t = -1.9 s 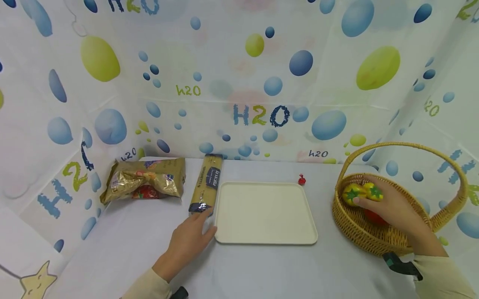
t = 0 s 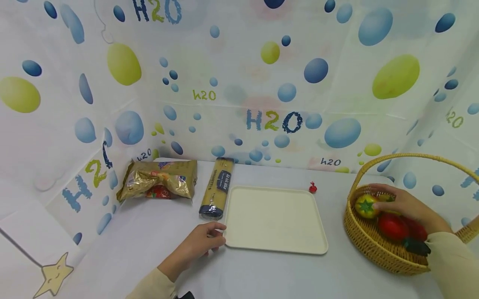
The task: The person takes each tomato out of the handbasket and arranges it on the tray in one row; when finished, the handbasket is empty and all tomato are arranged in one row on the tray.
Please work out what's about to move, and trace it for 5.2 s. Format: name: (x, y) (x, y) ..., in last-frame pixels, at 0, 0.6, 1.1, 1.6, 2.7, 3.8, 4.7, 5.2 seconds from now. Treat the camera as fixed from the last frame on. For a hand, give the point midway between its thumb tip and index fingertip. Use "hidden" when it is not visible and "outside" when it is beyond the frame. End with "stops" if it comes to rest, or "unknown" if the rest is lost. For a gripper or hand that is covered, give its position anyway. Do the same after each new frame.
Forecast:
yellow tomato with green top: (367, 206) (367, 207) (367, 204) (381, 195) (360, 196) (285, 179) (252, 185) (238, 198)
right hand: (364, 195) (360, 202) (362, 201) (379, 190) (358, 191) (281, 177) (249, 181) (234, 196)

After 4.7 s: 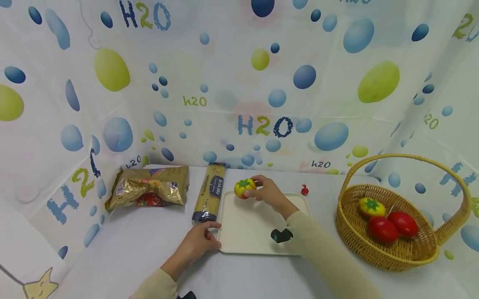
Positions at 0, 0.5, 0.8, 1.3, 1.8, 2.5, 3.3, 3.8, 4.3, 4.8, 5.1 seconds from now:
yellow tomato with green top: (245, 189) (231, 202) (230, 208) (230, 212) stops
right hand: (241, 186) (227, 200) (226, 205) (227, 207) (227, 207) (229, 207) (258, 189) (313, 181) (373, 176) (379, 178) (376, 183)

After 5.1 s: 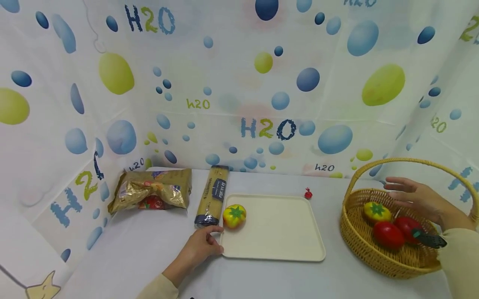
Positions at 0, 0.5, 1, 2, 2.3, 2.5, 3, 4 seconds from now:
yellow tomato with green top: (377, 213) (377, 213) (377, 213) (374, 210) (377, 208) (380, 204) (384, 199) (368, 200)
right hand: (381, 187) (376, 195) (370, 201) (361, 206) (366, 203) (368, 199) (373, 192) (363, 192)

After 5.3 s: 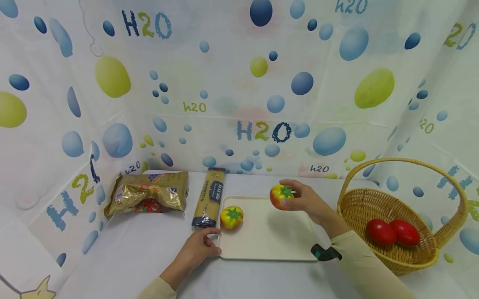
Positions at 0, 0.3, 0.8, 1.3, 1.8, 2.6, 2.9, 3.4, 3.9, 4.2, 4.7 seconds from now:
yellow tomato with green top: (282, 197) (267, 207) (255, 217) stops
right hand: (273, 193) (257, 203) (246, 214) (243, 212) (244, 210) (255, 205) (274, 201) (326, 194) (379, 193) (378, 196) (378, 208)

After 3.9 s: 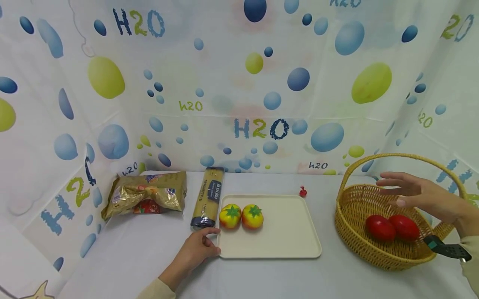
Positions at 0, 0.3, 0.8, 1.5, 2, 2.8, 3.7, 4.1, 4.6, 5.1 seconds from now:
red tomato: (380, 228) (380, 228) (380, 228) (380, 228) (379, 229) (359, 223) (364, 217) (373, 210) (375, 207) (353, 204)
right hand: (377, 189) (377, 192) (377, 204) (368, 209) (365, 213) (351, 210) (355, 209) (364, 201) (368, 197) (347, 195)

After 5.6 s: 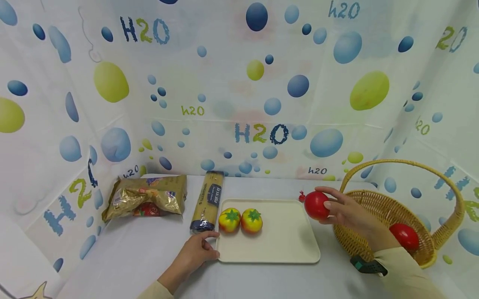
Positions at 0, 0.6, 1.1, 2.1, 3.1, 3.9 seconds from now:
red tomato: (317, 205) (291, 205) (282, 210) (275, 221) stops
right hand: (313, 197) (285, 201) (276, 207) (268, 219) (267, 219) (304, 209)

